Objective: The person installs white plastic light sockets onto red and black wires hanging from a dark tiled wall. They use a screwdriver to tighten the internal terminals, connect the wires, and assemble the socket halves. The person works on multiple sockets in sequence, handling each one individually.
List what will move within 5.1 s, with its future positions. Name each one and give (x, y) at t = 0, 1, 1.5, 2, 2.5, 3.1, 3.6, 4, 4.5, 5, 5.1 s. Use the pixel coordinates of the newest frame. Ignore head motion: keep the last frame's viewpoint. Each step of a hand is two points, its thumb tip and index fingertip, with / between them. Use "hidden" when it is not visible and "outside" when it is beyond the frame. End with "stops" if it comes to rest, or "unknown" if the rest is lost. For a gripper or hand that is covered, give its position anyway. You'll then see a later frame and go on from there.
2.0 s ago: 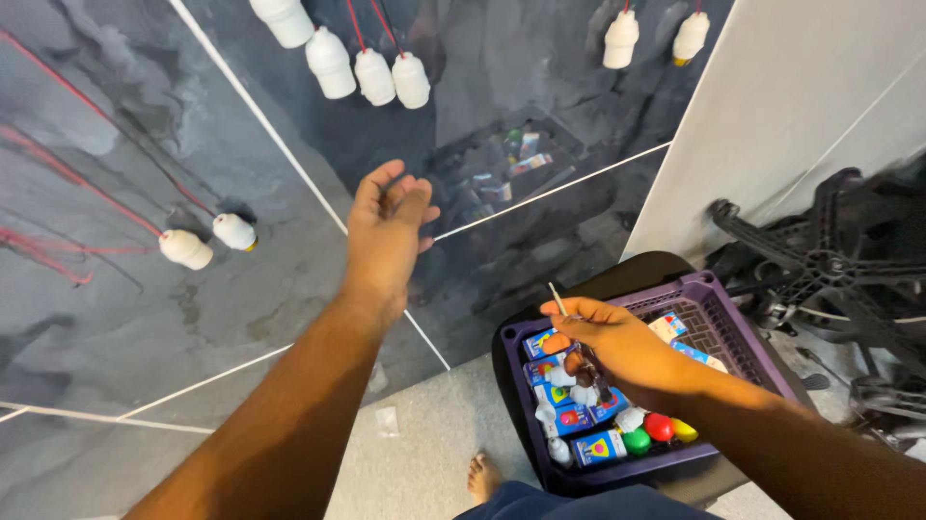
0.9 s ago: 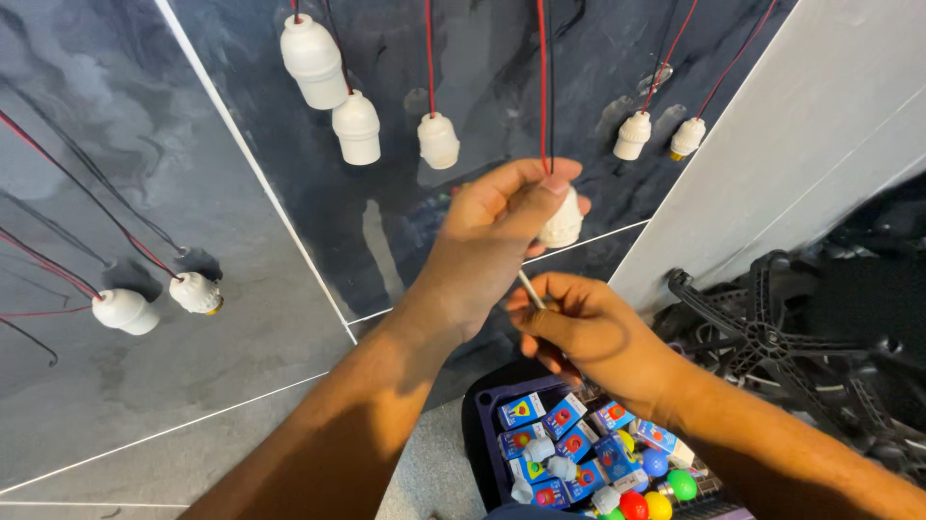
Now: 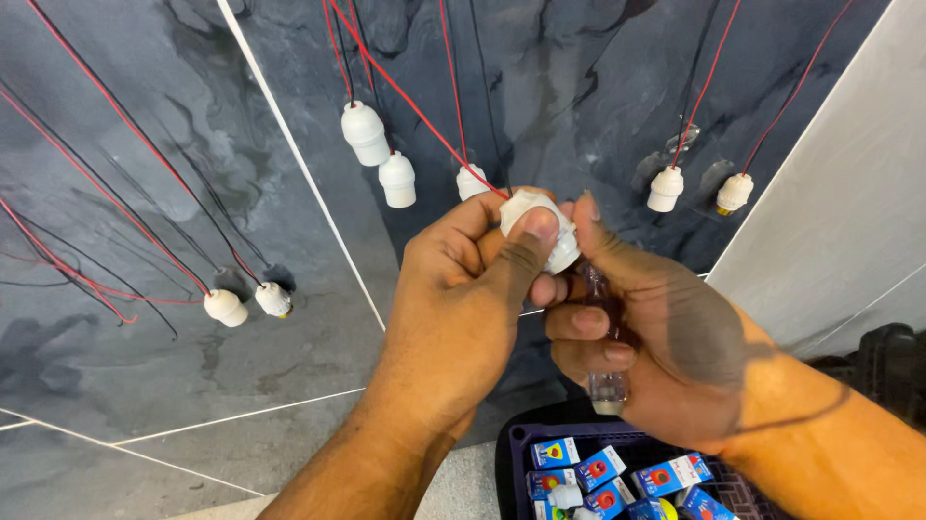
clear-handled tester screwdriver: (600, 315) (573, 300) (567, 145) (549, 255) (562, 274) (587, 296) (595, 307) (572, 351) (567, 343) (565, 338) (568, 333)
white socket cap on red and black wires: (530, 220) (513, 204) (471, 213) (453, 171) (427, 182) (432, 227) (440, 235) (509, 239) (508, 244) (515, 248) (519, 247)
white socket base with holes: (560, 250) (561, 216) (539, 205) (516, 193) (530, 219) (572, 252) (577, 276) (567, 311) (553, 306) (546, 314) (545, 314)
small white disc with brass terminals: hidden hidden hidden hidden (425, 193) (431, 232) (439, 239) hidden hidden hidden hidden
left hand: (545, 209)/(564, 219) (528, 201)/(557, 189) (476, 171)/(534, 217) (414, 127)/(467, 150) (368, 165)/(428, 151) (394, 202)/(429, 186) (398, 198)/(442, 191) (514, 224)/(526, 190) (521, 238)/(517, 167) (532, 260)/(531, 156) (537, 259)/(531, 155)
right hand: (601, 199)/(544, 255) (600, 141)/(516, 198) (539, 148)/(506, 240) (559, 137)/(488, 210) (575, 177)/(509, 238) (595, 203)/(554, 269) (590, 236)/(563, 259) (556, 260)/(530, 297) (553, 256)/(532, 296) (546, 262)/(533, 298) (544, 261)/(522, 283)

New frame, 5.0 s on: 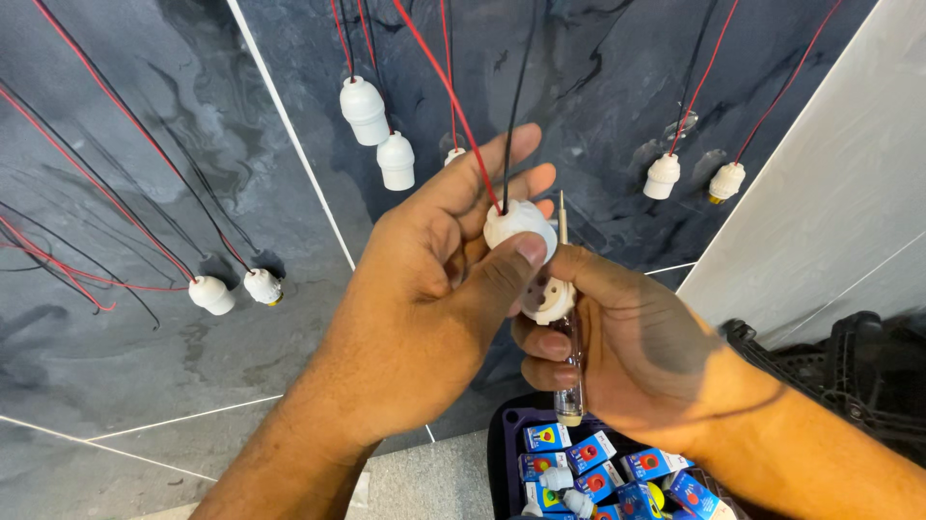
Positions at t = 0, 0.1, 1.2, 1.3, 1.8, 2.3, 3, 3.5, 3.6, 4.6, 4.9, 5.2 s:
clear-handled tester screwdriver: (567, 324) (571, 318) (586, 303) (585, 306) (590, 312) (596, 314) (591, 338) (586, 361) (580, 358) (630, 329) (628, 306) (629, 292)
white socket cap on red and black wires: (519, 233) (524, 231) (460, 198) (461, 203) (442, 203) (432, 205) (515, 243) (489, 251) (506, 254) (488, 223) (516, 234) (528, 241)
white socket base with holes: (548, 299) (547, 299) (569, 281) (569, 283) (561, 318) (540, 309) (539, 295) (548, 318) (537, 323) (601, 299) (590, 291) (604, 278)
small white disc with brass terminals: hidden hidden (521, 233) (519, 235) (435, 262) (448, 253) (509, 297) (498, 289) (514, 292) (490, 232) (522, 245) (528, 248)
left hand: (539, 244)/(535, 138) (545, 242)/(535, 136) (430, 161)/(419, 131) (422, 169)/(432, 163) (398, 176)/(426, 166) (392, 175)/(427, 163) (506, 232)/(518, 211) (488, 243)/(491, 231) (503, 247)/(505, 233) (446, 211)/(494, 217) (475, 218)/(516, 226) (487, 226)/(525, 231)
right hand: (547, 247)/(535, 284) (546, 245)/(523, 269) (554, 226)/(521, 242) (557, 229)/(520, 244) (544, 256)/(528, 276) (543, 274)/(518, 276) (543, 270)/(520, 278) (560, 282)/(527, 315) (544, 291)/(525, 313) (566, 271)/(585, 281) (564, 259)/(570, 270) (549, 257)/(573, 267)

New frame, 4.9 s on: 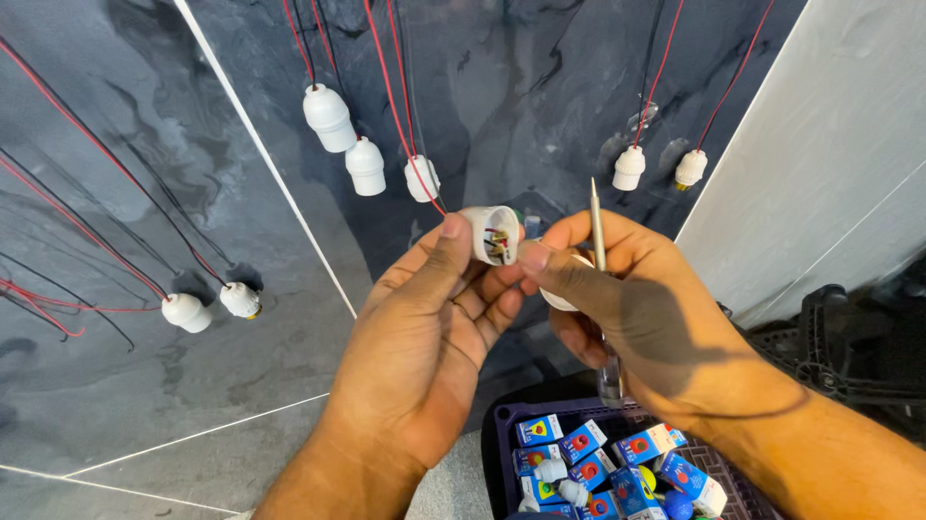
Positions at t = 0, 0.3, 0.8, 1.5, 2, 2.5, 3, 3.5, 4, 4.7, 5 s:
clear-handled tester screwdriver: (603, 296) (603, 282) (616, 297) (631, 290) (624, 273) (621, 284) (610, 291) (600, 291) (623, 280) (603, 310) (606, 289)
white socket cap on red and black wires: (489, 234) (502, 239) (477, 226) (478, 229) (492, 239) (490, 233) (462, 266) (468, 265) (488, 237) (483, 251) (483, 251)
white socket base with holes: (566, 285) (578, 271) (569, 283) (552, 255) (536, 241) (530, 242) (513, 252) (494, 265) (525, 240) (493, 235) (494, 236)
small white disc with brass terminals: (496, 244) (502, 246) (480, 227) (482, 230) hidden hidden hidden hidden hidden hidden hidden
left hand: (448, 221)/(489, 226) (461, 227)/(498, 230) (432, 212)/(489, 217) (432, 210)/(474, 223) (474, 228)/(473, 232) (489, 233)/(481, 200) (470, 226)/(499, 231) (425, 202)/(497, 219) (458, 227)/(469, 197) (439, 227)/(487, 240) (437, 228)/(488, 240)
right hand: (539, 255)/(545, 265) (523, 254)/(548, 262) (548, 256)/(567, 260) (557, 253)/(540, 239) (521, 274)/(531, 223) (533, 270)/(527, 235) (520, 275)/(517, 250) (496, 305)/(494, 244) (520, 262)/(526, 239) (554, 213)/(543, 275) (509, 282)/(502, 208)

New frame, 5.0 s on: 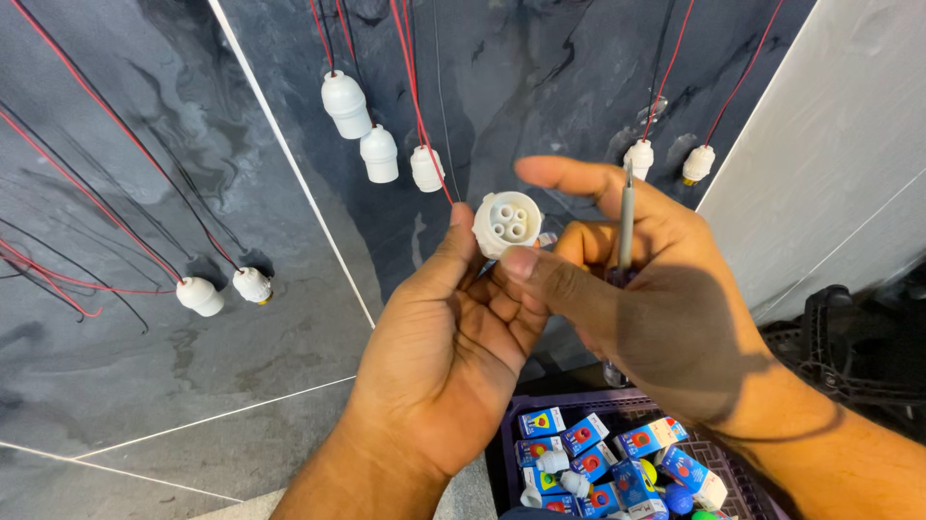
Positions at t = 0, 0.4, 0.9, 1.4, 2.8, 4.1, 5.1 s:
clear-handled tester screwdriver: (622, 274) (622, 284) (613, 298) (622, 310) (574, 310) (595, 299) (605, 286)
white socket cap on red and black wires: (496, 237) (499, 237) (494, 241) (513, 233) (526, 220) (499, 202) (445, 219)
white socket base with holes: (508, 222) (532, 240) (533, 248) (548, 247) (560, 217) (565, 281) (571, 269)
left hand: (451, 213)/(502, 226) (474, 227)/(491, 218) (500, 239)/(480, 208) (529, 239)/(532, 217) (562, 227)/(562, 203) (507, 196)/(530, 210) (500, 198)/(468, 181)
right hand: (524, 267)/(518, 193) (520, 269)/(522, 218) (541, 261)/(521, 253) (573, 232)/(532, 271) (564, 173)/(520, 229) (538, 222)/(536, 258) (549, 203)/(531, 239)

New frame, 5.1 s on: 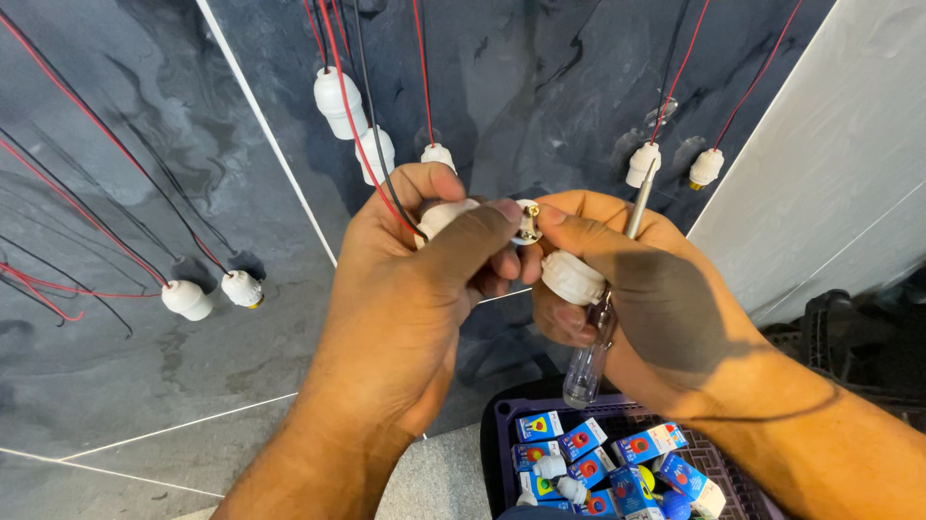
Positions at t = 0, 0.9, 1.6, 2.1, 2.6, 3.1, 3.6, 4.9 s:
clear-handled tester screwdriver: (608, 296) (615, 309) (620, 305) (613, 324) (597, 327) (570, 325) (610, 334) (530, 378)
white socket cap on red and black wires: (446, 224) (458, 250) (466, 236) (464, 230) (430, 181) (408, 191) (390, 203) (414, 198)
white socket base with holes: (573, 277) (580, 267) (587, 262) (589, 276) (567, 297) (553, 300) (574, 298) (518, 381)
small white disc with brass terminals: (527, 222) (523, 219) (534, 213) (531, 233) (483, 231) (447, 231) (437, 240) (449, 236)
left hand: (502, 203)/(469, 185) (477, 203)/(462, 188) (536, 239)/(534, 197) (522, 262)/(517, 200) (470, 226)/(474, 228) (421, 220)/(460, 205) (420, 226)/(440, 216) (427, 220)/(453, 221)
right hand: (552, 209)/(533, 245) (561, 198)/(547, 256) (570, 185)/(546, 232) (557, 206)/(545, 253) (575, 247)/(563, 268) (563, 309)/(555, 277) (574, 248)/(557, 280) (499, 329)/(492, 369)

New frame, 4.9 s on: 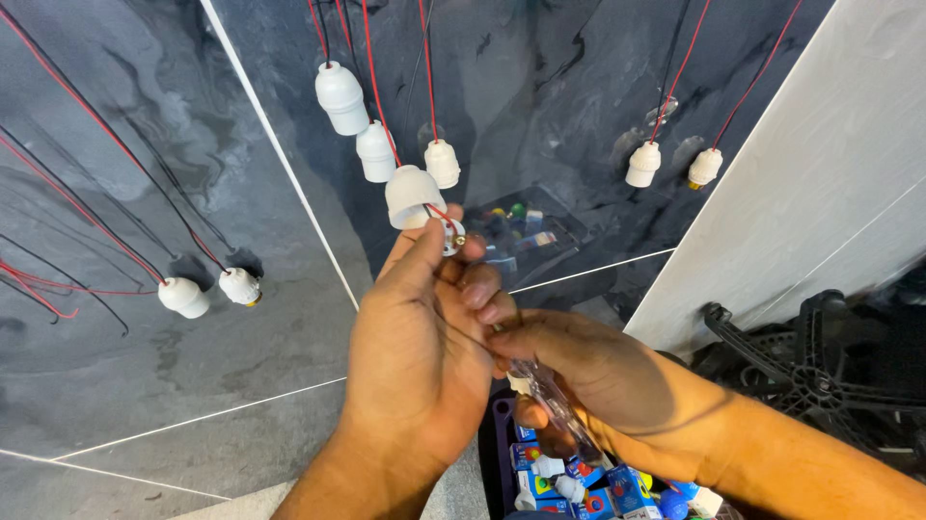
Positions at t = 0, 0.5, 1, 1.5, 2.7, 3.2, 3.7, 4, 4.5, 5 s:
clear-handled tester screwdriver: (532, 378) (523, 331) (539, 316) (536, 319) (553, 319) (545, 331) (547, 328) (545, 331) (543, 325) (548, 331)
white socket cap on red and black wires: (414, 196) (365, 187) (394, 196) (400, 190) (431, 219) (440, 225) (435, 229) (442, 226) (434, 222) (439, 230)
white socket base with holes: (521, 381) hidden hidden hidden hidden hidden (570, 365) hidden hidden hidden
small white disc with brass terminals: (450, 235) (413, 211) (433, 217) (435, 218) (452, 248) (456, 258) (451, 260) (452, 261) (445, 254) (452, 262)
left hand: (427, 219)/(454, 220) (392, 209)/(416, 195) (412, 222)/(439, 212) (410, 221)/(440, 215) (431, 239)/(457, 235) (435, 248)/(464, 247) (430, 252)/(457, 247) (429, 254)/(453, 249) (419, 248)/(445, 245) (429, 251)/(449, 257)
right hand: (501, 329)/(494, 370) (518, 307)/(522, 362) (527, 285)/(518, 334) (515, 298)/(534, 341) (533, 296)/(555, 328) (531, 294)/(542, 342) (528, 302)/(543, 339) (526, 312)/(541, 330) (523, 298)/(529, 340) (524, 295)/(533, 339)

